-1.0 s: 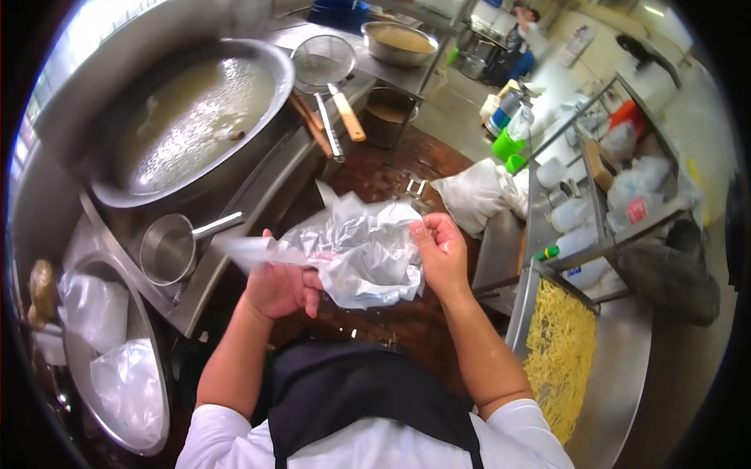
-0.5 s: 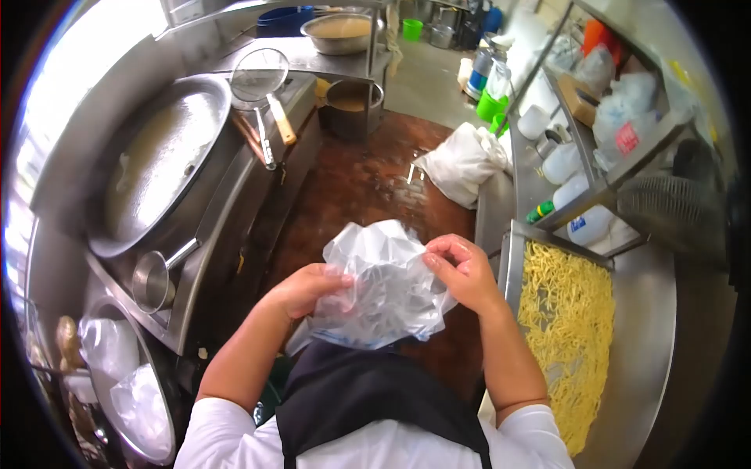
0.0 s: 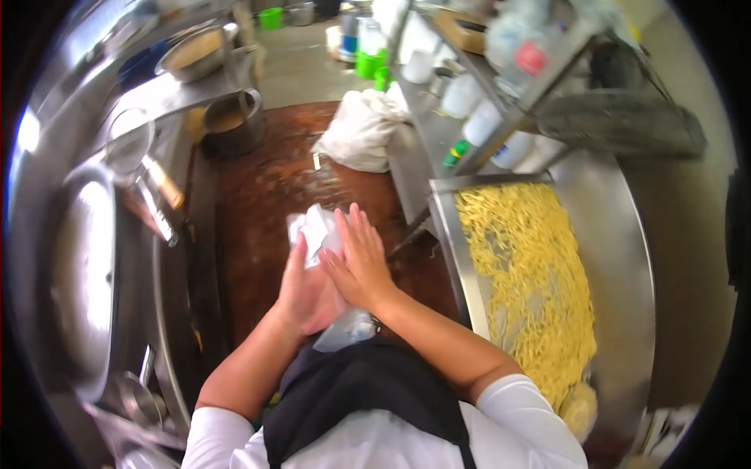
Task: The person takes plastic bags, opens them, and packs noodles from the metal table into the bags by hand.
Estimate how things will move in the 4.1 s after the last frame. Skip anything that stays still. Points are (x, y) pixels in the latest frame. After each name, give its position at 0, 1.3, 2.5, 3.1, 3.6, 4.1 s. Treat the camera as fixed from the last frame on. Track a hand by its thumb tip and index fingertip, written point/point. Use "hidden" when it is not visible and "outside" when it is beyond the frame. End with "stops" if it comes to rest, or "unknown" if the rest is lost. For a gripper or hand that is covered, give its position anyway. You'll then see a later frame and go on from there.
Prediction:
clear plastic bag: (329, 272) (538, 367) (527, 376) (517, 356) stops
bunch of yellow noodles: hidden hidden (579, 275) (517, 352) (518, 352) (515, 363)
left hand: (297, 231)/(362, 235) (547, 302)/(544, 310) (516, 323)/(523, 334) (516, 291)/(520, 299) (520, 297)/(520, 306) (539, 299)/(538, 303)
right hand: (321, 255)/(343, 210) (548, 398)/(549, 393) (592, 266)/(589, 265) (548, 329)/(537, 316) (568, 324)/(586, 324) (516, 345)/(511, 341)

